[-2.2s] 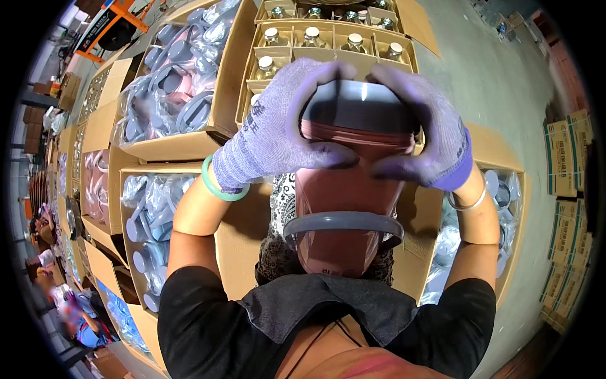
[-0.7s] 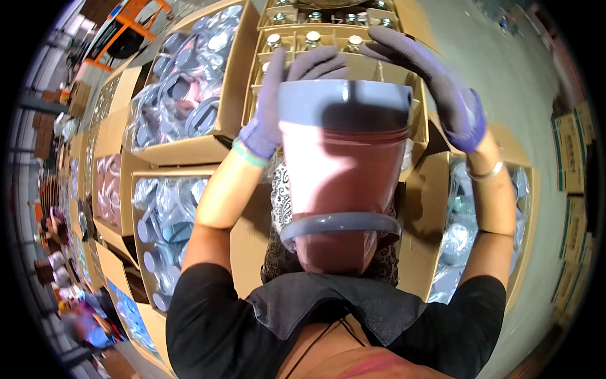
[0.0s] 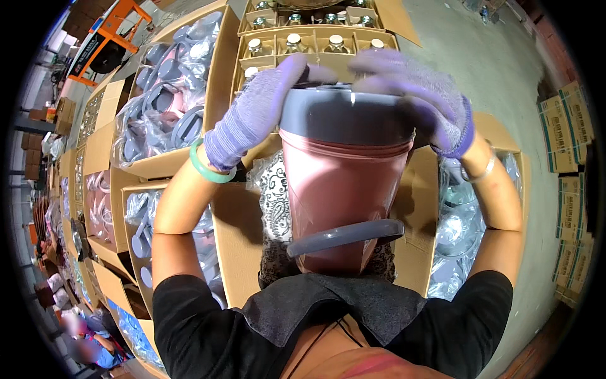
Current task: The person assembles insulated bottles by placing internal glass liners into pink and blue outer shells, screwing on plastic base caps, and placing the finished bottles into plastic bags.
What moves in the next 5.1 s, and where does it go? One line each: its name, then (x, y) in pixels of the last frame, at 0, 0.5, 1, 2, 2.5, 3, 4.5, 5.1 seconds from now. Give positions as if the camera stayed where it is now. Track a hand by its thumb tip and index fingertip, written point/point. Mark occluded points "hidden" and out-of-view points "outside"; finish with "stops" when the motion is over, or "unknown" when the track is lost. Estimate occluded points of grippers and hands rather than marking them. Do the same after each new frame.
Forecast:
pink insulated bottle shell with grey handle: (341, 194) (360, 205) (336, 193) (336, 193) (331, 192) (324, 192) (356, 256) (373, 211)
grey plastic base cap: (347, 114) (369, 124) (337, 108) (337, 108) (334, 111) (318, 117) (375, 207) (406, 134)
left hand: (304, 75)/(320, 67) (311, 67)/(333, 78) unknown
right hand: (387, 105)/(363, 84) (419, 86)/(376, 80) (500, 43)/(453, 10) (457, 88)/(406, 52) (385, 131)/(352, 83) (319, 125)/(278, 64) (409, 210)/(385, 159) (408, 90)/(407, 84)

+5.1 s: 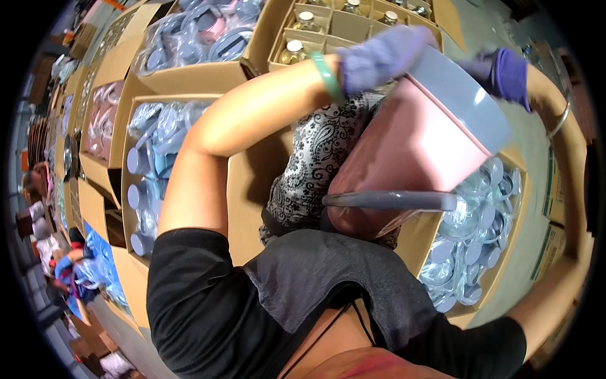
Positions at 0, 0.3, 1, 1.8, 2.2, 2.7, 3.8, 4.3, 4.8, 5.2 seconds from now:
pink insulated bottle shell with grey handle: (409, 156) (361, 120) (388, 116) (388, 116) (388, 116) (365, 114) (229, 154) (225, 155) (113, 190) (122, 196)
grey plastic base cap: (456, 95) (376, 45) (408, 46) (408, 46) (408, 46) (348, 37) hidden hidden hidden hidden
clear plastic bag: hidden (406, 111) (404, 9) (416, 29) (387, 17) (362, 65) (321, 111) (179, 171) (117, 206) (123, 204)
left hand: (426, 50)/(428, 48) (343, 22)/(369, 25) outside (385, 22)/(371, 13) (365, 31)/(373, 21) (329, 215)/(329, 183) (73, 135)/(55, 94) (52, 62)/(81, 28) (38, 235)/(31, 218) (51, 222)/(49, 214)
right hand: (464, 64)/(461, 62) (409, 116)/(410, 95) (492, 18)/(501, 24) (435, 50)/(434, 35) (467, 89)/(464, 80) (396, 180)/(388, 168) (473, 78)/(451, 47) unknown

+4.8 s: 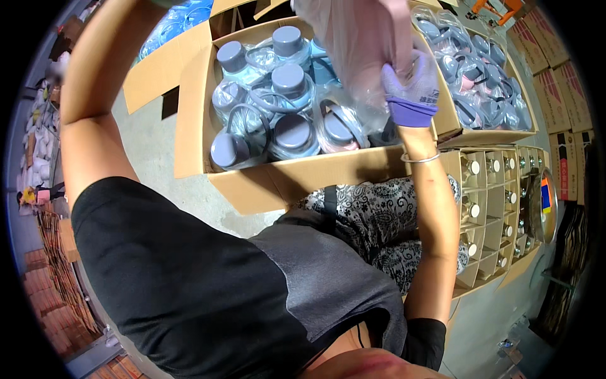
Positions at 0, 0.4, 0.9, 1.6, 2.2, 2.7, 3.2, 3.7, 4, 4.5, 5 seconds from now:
pink insulated bottle shell with grey handle: (369, 38) (328, 33) (337, 49) (329, 39) (276, 14) (316, 40) (360, 60) (359, 66) (332, 80) (337, 79) (337, 79)
clear plastic bag: (355, 45) (320, 35) (333, 46) (316, 22) (261, 10) (296, 20) (360, 52) (355, 58) (340, 78) stops
blue insulated bottle shell with grey handle: hidden hidden hidden hidden hidden hidden hidden hidden (332, 41) (336, 37) outside
left hand: outside outside (345, 0)/outside outside outside outside (337, 22)/(341, 20) (348, 34)/(350, 34) (338, 102)/(341, 94) (366, 43)/(355, 46) outside
right hand: (386, 67)/(406, 51) (344, 52)/(357, 35) (345, 86)/(356, 76) (353, 112)/(358, 108) (380, 70)/(381, 68) (401, 63)/(406, 59) (404, 67)/(408, 62) (404, 70)/(409, 63) (398, 71)/(401, 63) (403, 76)/(406, 65) (374, 56)/(402, 29)

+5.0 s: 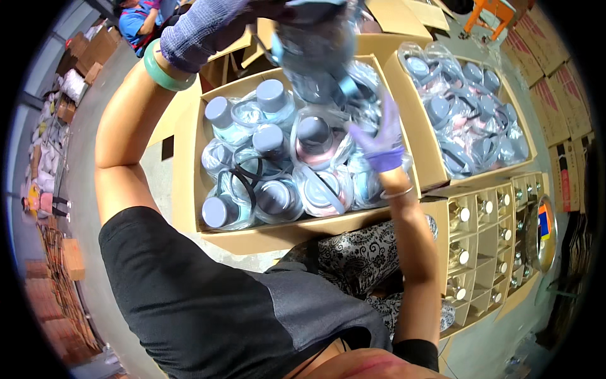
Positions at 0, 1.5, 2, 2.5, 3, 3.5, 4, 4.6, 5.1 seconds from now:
blue insulated bottle shell with grey handle: (314, 43) (424, 336) (451, 315) (455, 301) (455, 301) (437, 329) (434, 327) (435, 321) (435, 317)
silver glass liner: hidden hidden (497, 316) (470, 296) (526, 348) (497, 337) hidden hidden hidden
clear plastic bag: hidden hidden hidden hidden hidden hidden (318, 102) (315, 98) (377, 51)
left hand: outside (493, 346)/(493, 331) (483, 301)/(487, 296) (487, 252)/(486, 249) (537, 303)/(538, 303) (485, 308)/(506, 302) (385, 94)/(384, 82) (320, 101)/(318, 94) outside
right hand: (351, 123)/(382, 89) (477, 362)/(495, 345) (492, 317)/(496, 310) (450, 295)/(459, 295) (491, 354)/(524, 333) (476, 354)/(502, 322) (480, 332)/(486, 316) (487, 322)/(490, 310) (501, 302)/(515, 270)

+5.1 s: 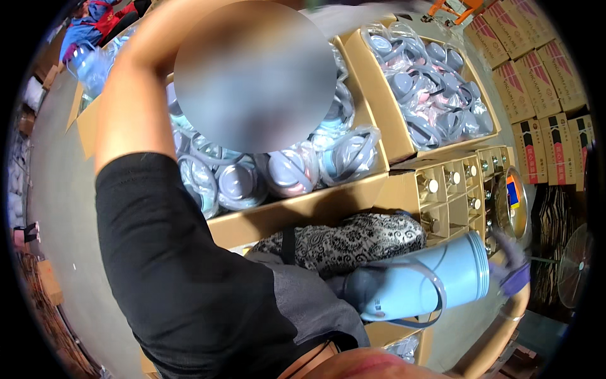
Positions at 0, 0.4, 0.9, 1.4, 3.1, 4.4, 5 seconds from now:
blue insulated bottle shell with grey handle: (421, 282) (421, 282) (421, 282) (421, 282) (421, 282) (507, 311) (511, 331)
grey plastic base cap: hidden (383, 208) (476, 216) (483, 235) (469, 222) (488, 291) (482, 298)
clear plastic bag: (346, 19) (537, 251) (511, 246) (517, 254) (425, 225) (457, 339) (457, 339)
left hand: outside (564, 135)/(552, 100) (555, 216)/(549, 215) (547, 214)/(542, 216) (400, 229)/(411, 227) (508, 262)/(503, 266) (495, 274)/(492, 273)
right hand: (486, 262)/(493, 231) (539, 162)/(533, 156) (542, 251)/(537, 235) (504, 242)/(505, 239) (435, 320)/(438, 312) (471, 318)/(484, 302) (480, 302)/(487, 284)

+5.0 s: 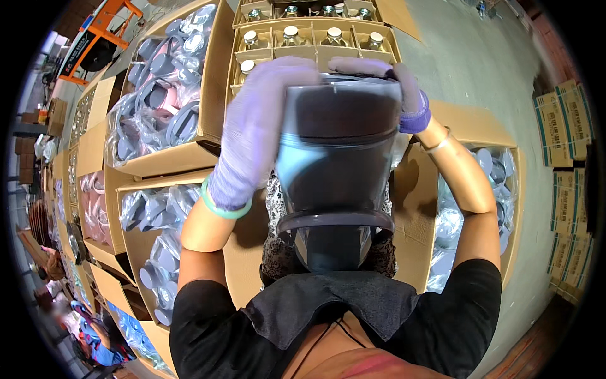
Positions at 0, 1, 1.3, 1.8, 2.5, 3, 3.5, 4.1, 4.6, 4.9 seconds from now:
blue insulated bottle shell with grey handle: (336, 185) (329, 184) (327, 187) (328, 192) (334, 311) (341, 274) (314, 198) (327, 182) stops
grey plastic base cap: (341, 106) (347, 111) (333, 123) (338, 118) (343, 295) (355, 237) (294, 119) (321, 105) stops
clear plastic bag: (424, 168) (424, 168) (424, 168) (424, 168) hidden hidden (371, 135) (311, 31) (316, 38) (319, 52)
left hand: (276, 91)/(303, 71) (224, 64)/(269, 59) (238, 76)/(274, 69) (274, 84)/(308, 62) (250, 202)/(270, 90) (275, 181)/(274, 123) (231, 86)/(263, 63) (289, 31)/(303, 31) (293, 36)/(287, 24) (274, 62)/(272, 52)
right hand: (373, 88)/(341, 65) (394, 121)/(368, 75) (400, 119)/(342, 67) (352, 99)/(321, 78) (360, 289)/(336, 242) (352, 217)/(372, 153) (367, 110)/(372, 91) outside (352, 36)/(347, 26) (364, 75)/(354, 62)

